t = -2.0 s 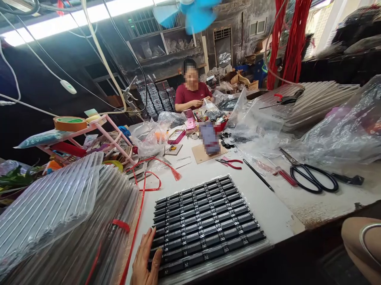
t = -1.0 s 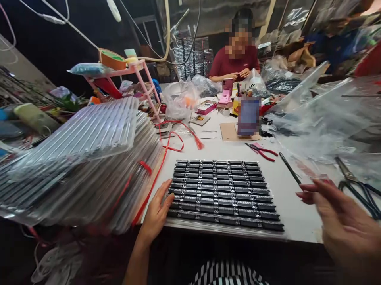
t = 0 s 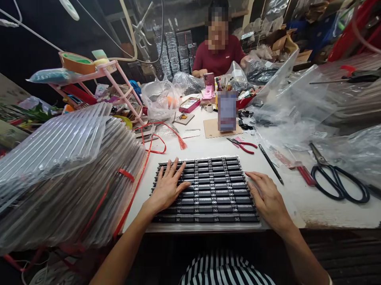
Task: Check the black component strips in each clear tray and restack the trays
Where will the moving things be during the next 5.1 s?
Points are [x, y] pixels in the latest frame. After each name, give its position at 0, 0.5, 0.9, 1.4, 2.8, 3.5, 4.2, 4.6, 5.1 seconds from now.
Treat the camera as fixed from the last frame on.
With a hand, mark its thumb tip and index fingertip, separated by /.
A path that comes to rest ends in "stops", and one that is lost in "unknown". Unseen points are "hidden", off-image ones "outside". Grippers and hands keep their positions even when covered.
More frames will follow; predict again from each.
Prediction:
clear tray of black strips: [204, 191] [203, 189] [203, 193] [201, 196] [198, 195] [194, 191] stops
left hand: [188, 181]/[184, 163] [195, 186]/[191, 167] [152, 190]/[151, 178] [151, 180]/[154, 170] [150, 176]/[154, 168] [157, 196]/[153, 180] [155, 195]/[153, 180] [154, 196]/[152, 182] [155, 198]/[155, 184]
right hand: [251, 183]/[244, 173] [253, 184]/[245, 176] [255, 188]/[248, 178] [244, 182]/[241, 169] [239, 169]/[236, 161] [283, 164]/[280, 167] [279, 161]/[281, 155] [297, 147]/[299, 145] [287, 159]/[288, 167]

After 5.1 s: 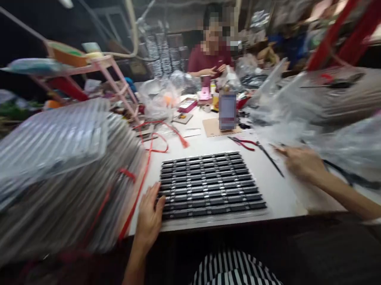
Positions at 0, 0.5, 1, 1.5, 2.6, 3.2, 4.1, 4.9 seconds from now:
orange-handled knife: [280, 149] [228, 189] [177, 167] [171, 161] [170, 161] [200, 153] [277, 182] [283, 176]
left hand: [163, 197]/[161, 183] [201, 233]/[202, 208] [166, 197]/[167, 183] [168, 199]/[167, 182] [169, 197]/[167, 182] [166, 197]/[166, 180] [174, 226]/[158, 199] [211, 217]/[196, 187]
right hand: [284, 153]/[286, 159] [231, 184]/[227, 185] [166, 171]/[171, 157] [163, 164]/[169, 147] [165, 166]/[166, 149] [197, 157]/[197, 135] [270, 183]/[286, 159] [278, 174]/[290, 158]

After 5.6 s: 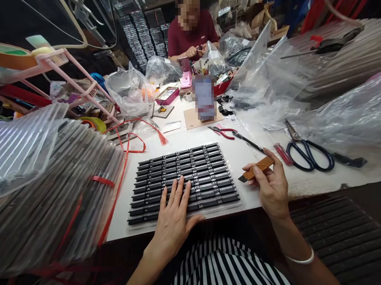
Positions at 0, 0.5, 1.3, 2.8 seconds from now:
orange-handled knife: [257, 169] [251, 169] [243, 173] [246, 171]
left hand: [202, 213]/[191, 182] [163, 219]/[144, 191] [142, 213]/[128, 193] [150, 212]/[134, 191]
right hand: [256, 167]/[265, 150] [248, 168]/[256, 153] [237, 171]/[248, 156] [237, 172]/[252, 151]

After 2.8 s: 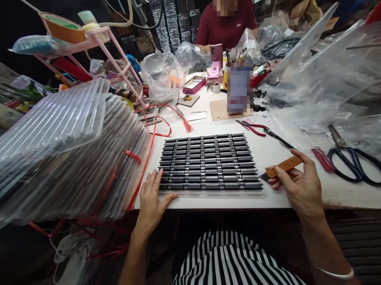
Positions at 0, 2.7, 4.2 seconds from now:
clear tray of black strips: [208, 164] [208, 164] [201, 171]
orange-handled knife: [282, 167] hidden [290, 153]
clear ribbed tray lid: [54, 123] [212, 123] [202, 165]
left hand: [174, 191]/[161, 169] [127, 171]/[125, 155] [158, 160]/[161, 151]

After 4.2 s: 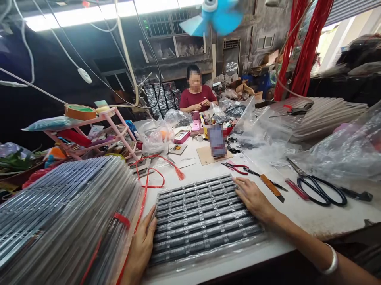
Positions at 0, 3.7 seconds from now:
clear tray of black strips: [202, 223] outside
left hand: [155, 218]/[157, 205] outside
right hand: [238, 189]/[232, 180] outside

